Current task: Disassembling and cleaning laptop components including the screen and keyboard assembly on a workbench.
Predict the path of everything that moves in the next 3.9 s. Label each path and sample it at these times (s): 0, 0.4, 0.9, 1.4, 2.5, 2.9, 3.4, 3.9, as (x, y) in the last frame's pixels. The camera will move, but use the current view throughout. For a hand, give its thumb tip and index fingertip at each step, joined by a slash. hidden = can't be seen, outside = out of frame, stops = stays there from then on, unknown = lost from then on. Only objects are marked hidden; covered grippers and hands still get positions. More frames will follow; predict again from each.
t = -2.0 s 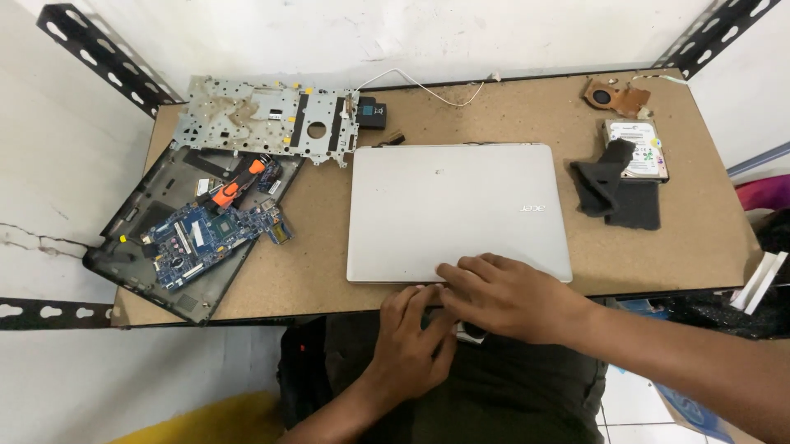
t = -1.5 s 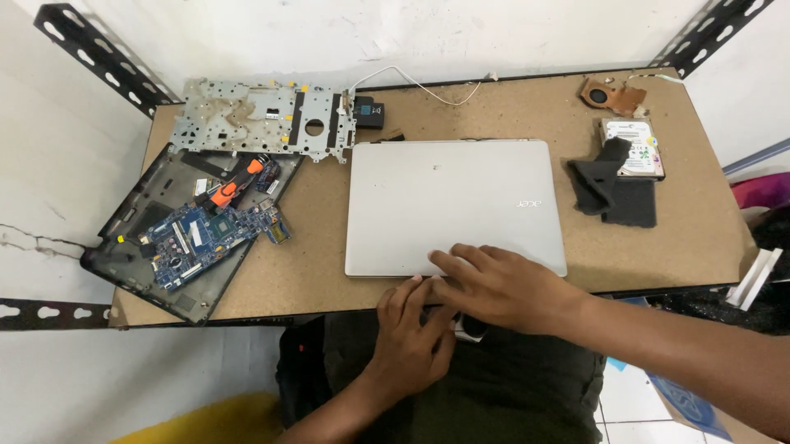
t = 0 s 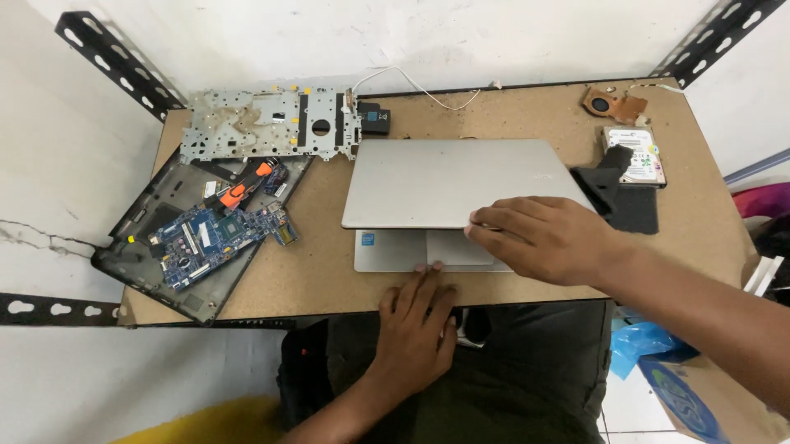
laptop screen lid, silver with black bezel: (463, 184) (464, 178) (464, 173) (464, 166) (466, 163) (466, 165) (465, 174) (465, 157)
silver laptop keyboard base: (457, 242) (457, 232) (458, 223) (459, 212) (461, 210) (457, 209) (450, 230) (460, 207)
left hand: (450, 318)/(457, 291) (450, 317)/(457, 290) (450, 315)/(457, 291) (450, 317)/(457, 291) (455, 312)/(457, 297) (522, 303)/(502, 253) (549, 295)/(539, 240) (552, 309)/(547, 245)
right hand: (492, 246)/(469, 231) (506, 233)/(479, 220) (509, 231)/(486, 212) (518, 208)/(492, 200) (529, 194)/(473, 175) (526, 208)/(470, 185) (510, 222)/(465, 209) (515, 180)/(475, 168)

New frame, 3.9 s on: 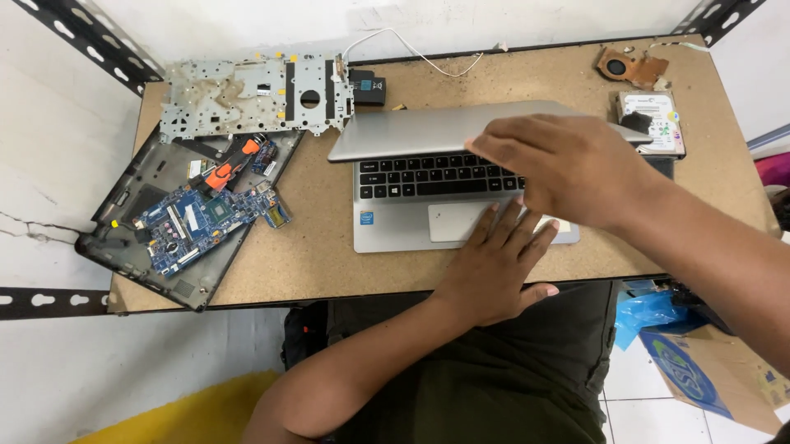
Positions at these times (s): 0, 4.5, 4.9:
laptop screen lid, silver with black bezel: (467, 131) (461, 23) (464, 29)
right hand: (523, 157)/(478, 143) outside outside

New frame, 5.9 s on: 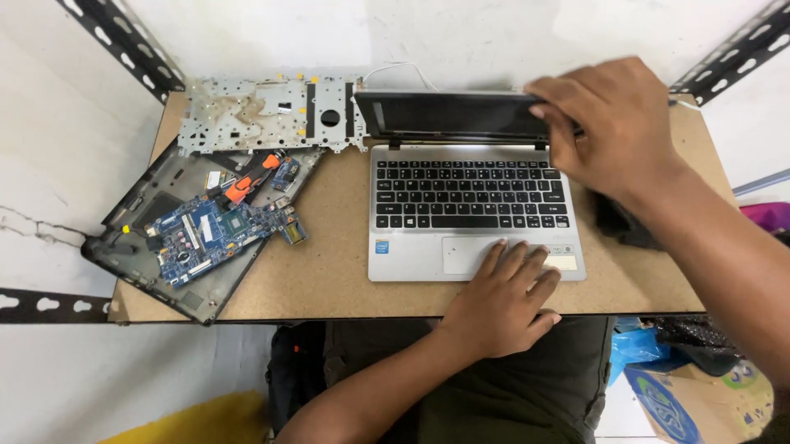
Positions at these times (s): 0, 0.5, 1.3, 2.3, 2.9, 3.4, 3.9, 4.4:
laptop screen lid, silver with black bezel: (481, 116) (488, 95) (490, 99) (483, 98) (495, 104) (490, 80) (424, 51) (433, 57)
left hand: (558, 318)/(552, 273) (467, 197)/(443, 176) (393, 109)/(395, 116) (392, 111)/(402, 106) (410, 118)/(416, 120) (413, 105)/(419, 96) (365, 84)/(360, 77) (370, 97)/(362, 87)
right hand: (538, 95)/(528, 96) (540, 54)/(531, 45) (570, 140)/(571, 133) (564, 153)/(571, 136) (555, 157)/(565, 123) (561, 137)/(569, 109) (557, 138)/(554, 133) (592, 158)/(605, 134)

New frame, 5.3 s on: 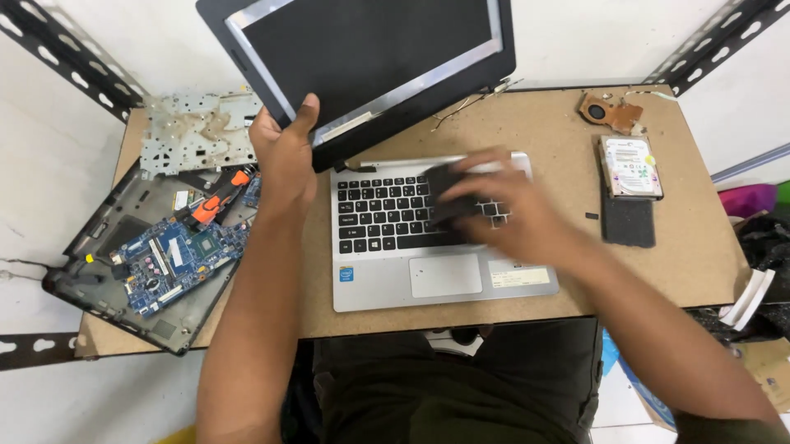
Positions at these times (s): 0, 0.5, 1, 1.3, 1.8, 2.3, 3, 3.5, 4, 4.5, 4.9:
laptop screen lid, silver with black bezel: (374, 52) (374, 55) (367, 55) (360, 49) (362, 56) (416, 79) (400, 77) (405, 73) (415, 69) stops
dark gray cleaning cloth: (452, 197) (423, 213) (438, 185) (344, 217) (498, 160) (413, 250) (511, 246) (501, 228) (502, 210) (423, 258) (590, 196)
left hand: (315, 96)/(308, 79) (315, 96)/(307, 79) (312, 94)/(309, 93) (307, 93)/(309, 99) (312, 95)/(312, 95) (359, 114)/(369, 114) (350, 120)/(358, 116) (347, 110)/(359, 114) (353, 106)/(362, 133) (355, 104)/(363, 139) (354, 105)/(356, 142)
right hand: (466, 222)/(451, 202) (441, 209)/(423, 211) (468, 181)/(447, 185) (343, 226)/(343, 211) (504, 142)/(488, 133) (417, 233)/(403, 229) (526, 241)/(498, 224) (532, 204)/(502, 213) (497, 216)/(498, 191) (434, 267)/(420, 259) (602, 202)/(593, 185)

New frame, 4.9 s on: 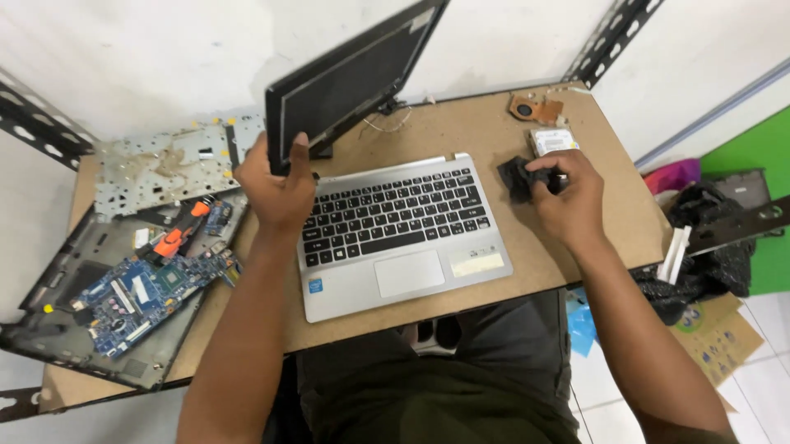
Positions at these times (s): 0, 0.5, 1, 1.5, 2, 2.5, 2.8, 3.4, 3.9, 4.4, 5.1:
laptop screen lid, silver with black bezel: (351, 81) (347, 78) (331, 90) (333, 84) (334, 86) (335, 83) (339, 82) (339, 86) (338, 73) (347, 74) (385, 146)
dark gray cleaning cloth: (525, 180) (313, 269) (475, 242) (433, 240) (309, 353) (484, 264) (488, 196) (485, 128) (457, 117) (457, 125) (457, 125)
left hand: (294, 122)/(302, 155) (288, 121)/(299, 155) (279, 121)/(294, 141) (292, 131)/(295, 132) (294, 131)/(297, 135) (284, 125)/(297, 134) (285, 122)/(299, 134) (285, 125)/(296, 142) (283, 121)/(297, 137) (284, 125)/(276, 129) (288, 131)/(278, 123)
right hand: (536, 184)/(524, 170) (337, 290)/(318, 287) (496, 261)/(476, 260) (454, 265)/(441, 261) (351, 363)/(322, 368) (500, 270)/(478, 253) (505, 209)/(483, 190) (496, 133)/(479, 118) (469, 127)/(457, 110) (461, 103)/(469, 73) (472, 107)/(475, 71)

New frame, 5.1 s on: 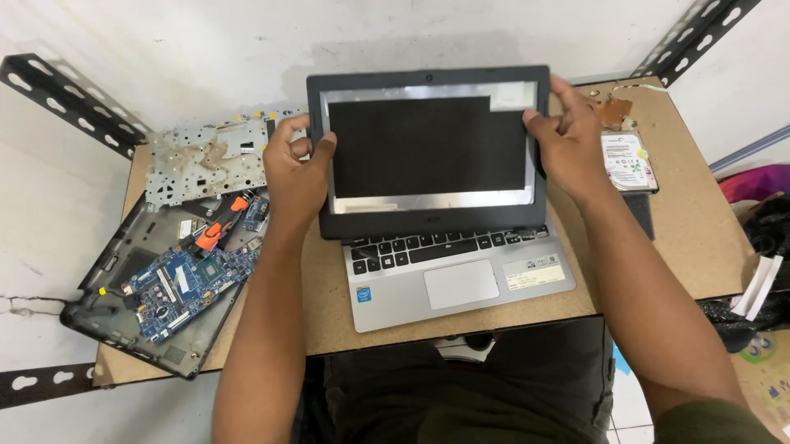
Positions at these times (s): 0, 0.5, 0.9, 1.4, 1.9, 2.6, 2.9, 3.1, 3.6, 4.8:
laptop screen lid, silver with black bezel: (430, 153) (439, 186) (437, 205) (449, 227) (450, 228) (448, 235) (450, 233) (446, 222) (447, 231) (442, 229)
left hand: (330, 135)/(321, 125) (335, 169)/(325, 152) (339, 180)/(334, 165) (357, 187)/(348, 159) (372, 188)/(356, 155) (379, 195)/(361, 155) (376, 189)/(360, 152) (377, 187)/(355, 151) (374, 205)/(352, 173) (374, 315)/(377, 280)
right hand: (529, 113)/(536, 73) (534, 153)/(524, 121) (531, 184)/(531, 146) (409, 172)/(397, 146) (388, 174)/(374, 157) (385, 172)/(379, 160) (379, 207)/(367, 187) (404, 297)/(400, 261) (417, 306)/(412, 282) (408, 309)/(403, 276)

